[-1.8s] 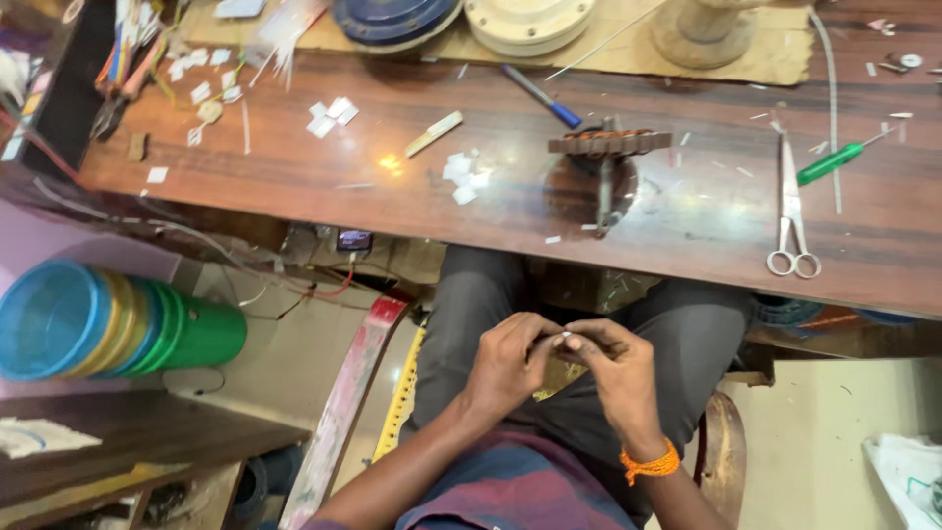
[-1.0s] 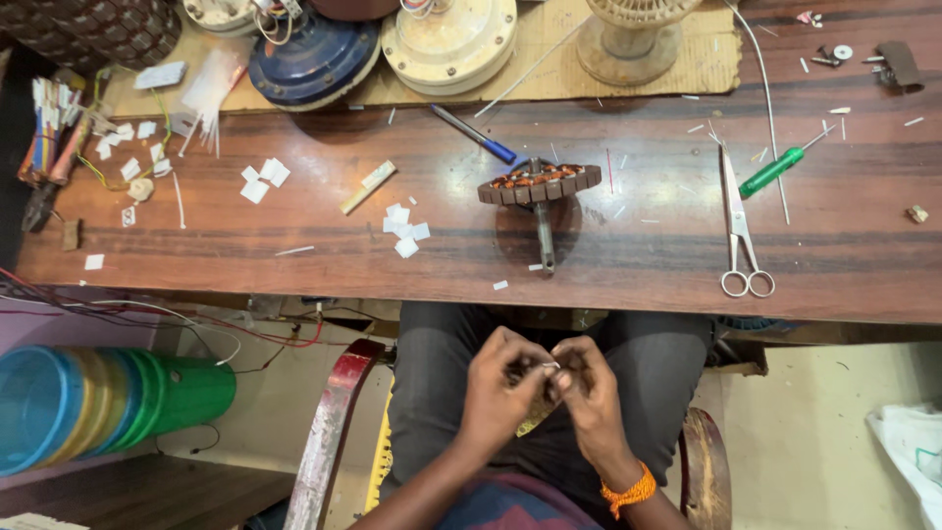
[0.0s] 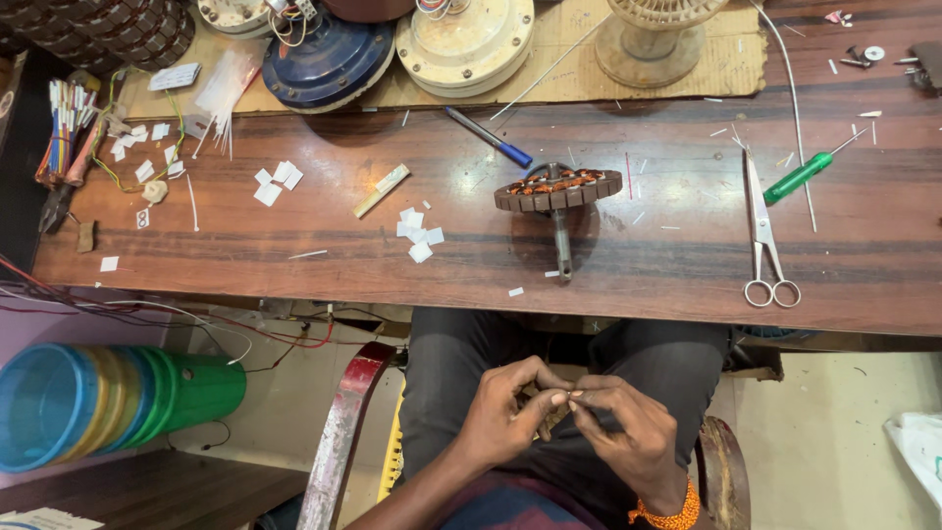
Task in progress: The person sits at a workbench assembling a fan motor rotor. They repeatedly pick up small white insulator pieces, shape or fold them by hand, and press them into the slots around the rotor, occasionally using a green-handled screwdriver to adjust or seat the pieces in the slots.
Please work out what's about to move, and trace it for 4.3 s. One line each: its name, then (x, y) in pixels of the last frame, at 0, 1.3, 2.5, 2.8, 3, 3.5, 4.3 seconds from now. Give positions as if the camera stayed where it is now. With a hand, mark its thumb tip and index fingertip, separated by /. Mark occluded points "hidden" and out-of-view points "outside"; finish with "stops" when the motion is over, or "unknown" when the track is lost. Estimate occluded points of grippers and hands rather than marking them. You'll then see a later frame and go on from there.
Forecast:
copper-wound motor rotor with shaft: (558, 191) (558, 191) (558, 191) (558, 191) (522, 195) (516, 184) (514, 162)
small white insulator piece: (570, 393) (533, 368) (575, 360) (608, 355) (651, 367) (700, 309) (552, 158)
left hand: (565, 390)/(562, 391) (526, 377)/(528, 356) (544, 364)/(540, 327) (538, 257)/(547, 193) (536, 212)/(544, 142) (548, 191)/(553, 126) (545, 175)/(534, 131)
right hand: (572, 395)/(586, 388) (542, 369)/(548, 367) (579, 363)/(577, 358) (613, 362)/(611, 353) (653, 367)/(657, 363) (704, 314)/(715, 307) (568, 161)/(562, 152)

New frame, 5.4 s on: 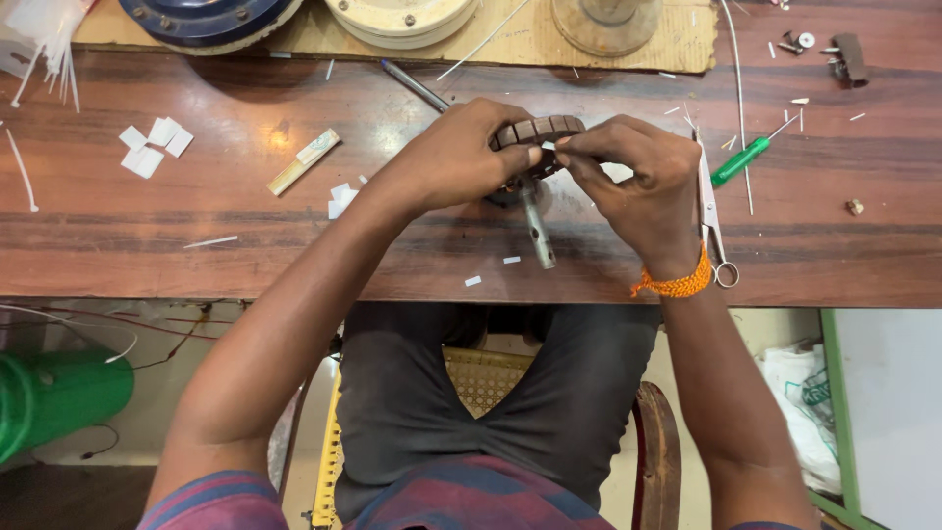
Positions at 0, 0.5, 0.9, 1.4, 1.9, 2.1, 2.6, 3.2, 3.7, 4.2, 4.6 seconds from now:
copper-wound motor rotor with shaft: (528, 144) (535, 134) (532, 137) (523, 136) (522, 208) (525, 216) (529, 229) (520, 211) (517, 206) (533, 222) (514, 237)
small white insulator piece: (548, 146) (553, 143) (546, 147) (546, 185) (545, 221) (545, 229) hidden hidden hidden hidden hidden
left hand: (531, 157)/(530, 146) (543, 158)/(539, 138) (538, 161)/(536, 144) (532, 162)/(526, 144) (533, 240)/(524, 168) (536, 240)/(514, 188) (536, 245)/(513, 203) (529, 247)/(519, 199) (525, 247)/(515, 206) (541, 245)/(529, 201) (528, 284)/(493, 226)
right hand: (563, 152)/(568, 143) (570, 157)/(569, 144) (569, 164)/(555, 146) (564, 151)/(543, 141) (543, 236)/(546, 163) (547, 239)/(547, 169) (540, 244)/(548, 190) (545, 230)/(559, 188) (538, 229)/(550, 207) (554, 226)/(566, 193) (552, 238)/(562, 194)

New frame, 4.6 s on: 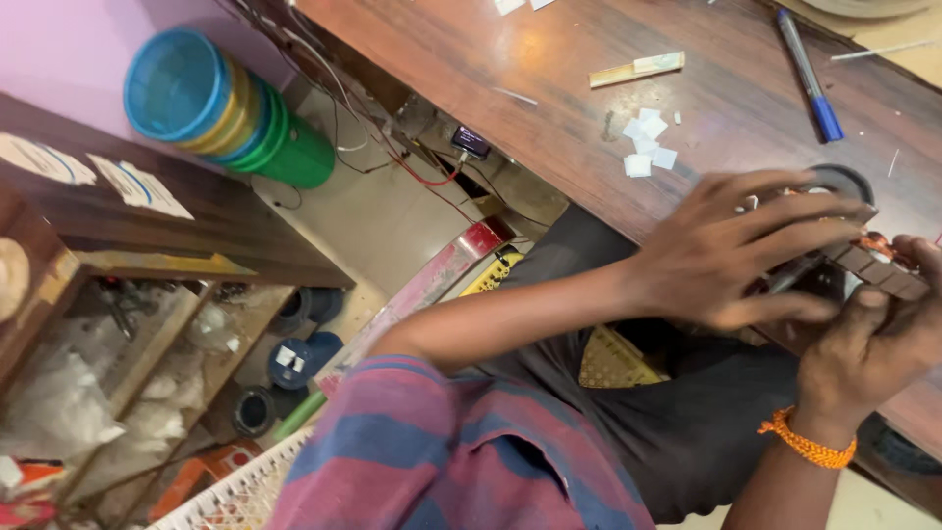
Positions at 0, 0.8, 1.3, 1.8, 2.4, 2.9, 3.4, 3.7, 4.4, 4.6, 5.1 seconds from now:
copper-wound motor rotor with shaft: (846, 253) (833, 229) (832, 227) (839, 226) (836, 228) (839, 232) (842, 240) stops
small white insulator piece: hidden hidden hidden hidden hidden hidden (635, 133) (583, 184) (620, 291) (631, 322) (707, 322)
steel scissors: outside outside outside outside outside outside outside outside outside outside (805, 464)
left hand: (807, 307)/(829, 230) (524, 113)/(482, 70) (525, 119)/(489, 92) (524, 111)/(493, 90) (528, 103)/(504, 89) (496, 170)/(480, 153) (606, 229)/(632, 136) (557, 206)/(570, 184) (583, 283)/(598, 287) (622, 317)/(638, 304) (701, 311)/(710, 311)
right hand: (871, 281)/(917, 247) (872, 270)/(911, 246) (866, 271)/(908, 241) (866, 270)/(913, 244) (867, 267)/(915, 241) (868, 273)/(911, 251) (872, 284)/(913, 260) (870, 275)/(924, 250) outside outside (692, 470)/(703, 448)

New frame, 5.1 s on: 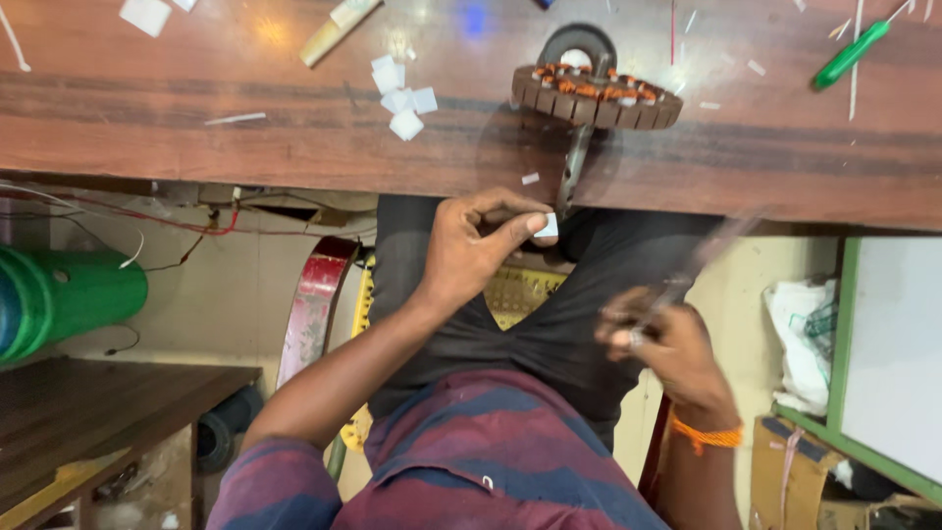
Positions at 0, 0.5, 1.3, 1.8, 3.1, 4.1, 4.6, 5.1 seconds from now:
small white insulator piece: (546, 225) (528, 235) (530, 236) (534, 262) (559, 250) (561, 271) (543, 269) (540, 264)
steel scissors: (680, 280) (542, 283) (601, 298) (764, 56) stops
left hand: (535, 220)/(544, 214) (523, 229)/(525, 227) (516, 236)/(528, 224) (523, 261)/(530, 257) (546, 264)/(540, 255) (553, 272)/(552, 268) (533, 272)/(527, 270) (531, 269)/(530, 261)
right hand: (613, 340)/(612, 315) (536, 379)/(516, 328) (598, 379)/(586, 337) (792, 173)/(799, 154) (563, 246)/(563, 246) (561, 275)/(577, 272) (554, 268)/(556, 260) (543, 269)/(549, 248)

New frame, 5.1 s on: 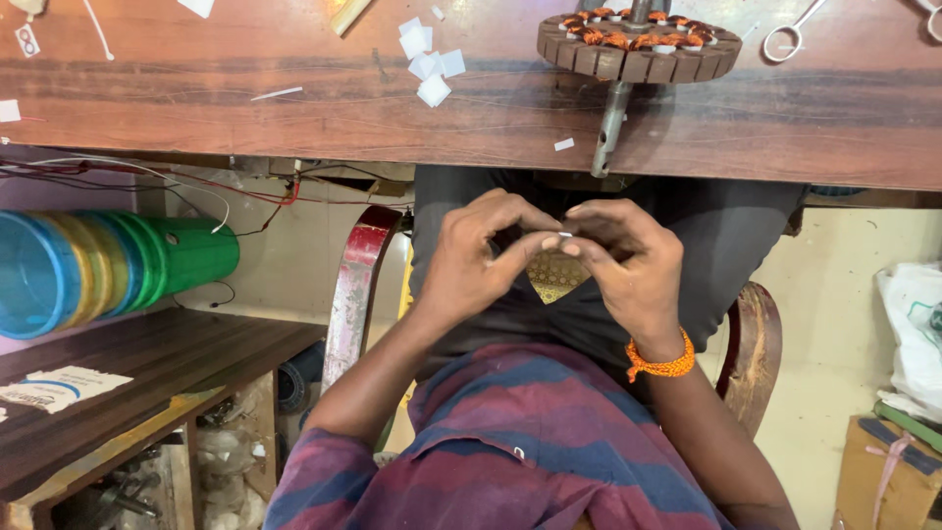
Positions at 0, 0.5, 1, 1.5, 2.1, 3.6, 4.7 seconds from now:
copper-wound motor rotor with shaft: (637, 47) (637, 47) (637, 47) (642, 45) outside outside outside
small white insulator piece: (565, 234) (568, 242) (587, 232) (831, 201) (670, 71) (646, 54) outside
left hand: (551, 239)/(550, 231) (557, 251)/(563, 231) (568, 247)/(571, 224) (618, 69)/outside (650, 12)/outside (628, 2)/outside outside
right hand: (571, 240)/(579, 217) (578, 234)/(574, 233) (596, 228)/(598, 224) (833, 201)/(831, 198) (672, 52)/(675, 49) (651, 40)/(676, 33) outside

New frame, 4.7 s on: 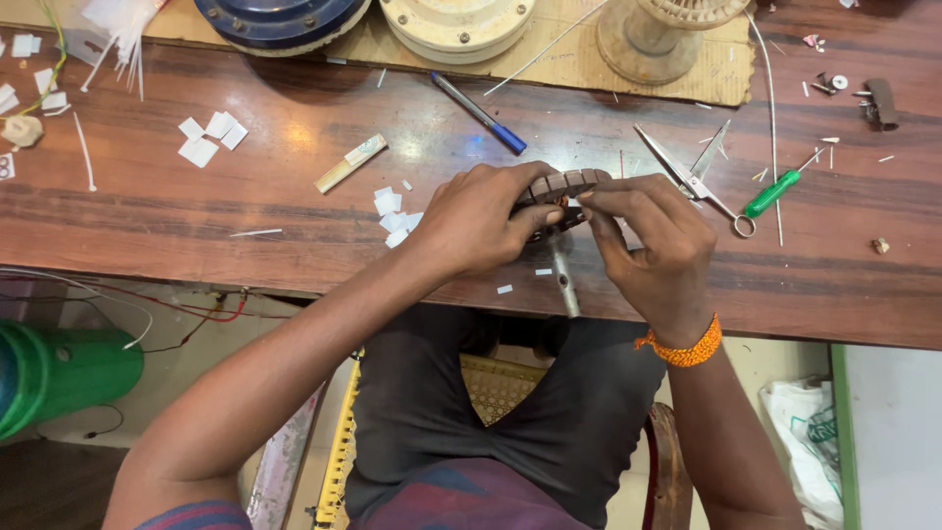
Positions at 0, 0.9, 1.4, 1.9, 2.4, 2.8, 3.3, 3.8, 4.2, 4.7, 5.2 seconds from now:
copper-wound motor rotor with shaft: (556, 197) (560, 195) (565, 191) (558, 230) (551, 276) (549, 278) (546, 276) (550, 253) (548, 265) stops
small white insulator piece: (580, 211) (564, 203) (561, 204) (553, 248) hidden hidden hidden hidden hidden hidden hidden
left hand: (555, 215)/(552, 187) (559, 218)/(551, 194) (553, 217)/(559, 187) (544, 259)/(566, 214) (539, 307)/(536, 254) (534, 313)/(537, 274) (542, 312)/(541, 253) (554, 277)/(533, 234) (553, 297)/(539, 253) (565, 319)/(540, 272) (549, 312)/(541, 267)
right hand: (591, 208)/(592, 198) (584, 219)/(575, 208) (577, 216)/(564, 204) (549, 249)/(588, 218) (572, 299)/(577, 242) (565, 312)/(565, 264) (564, 295)/(568, 250) (559, 268)/(576, 231) (564, 283)/(576, 252) (574, 294)/(588, 253) (572, 291)/(589, 253)

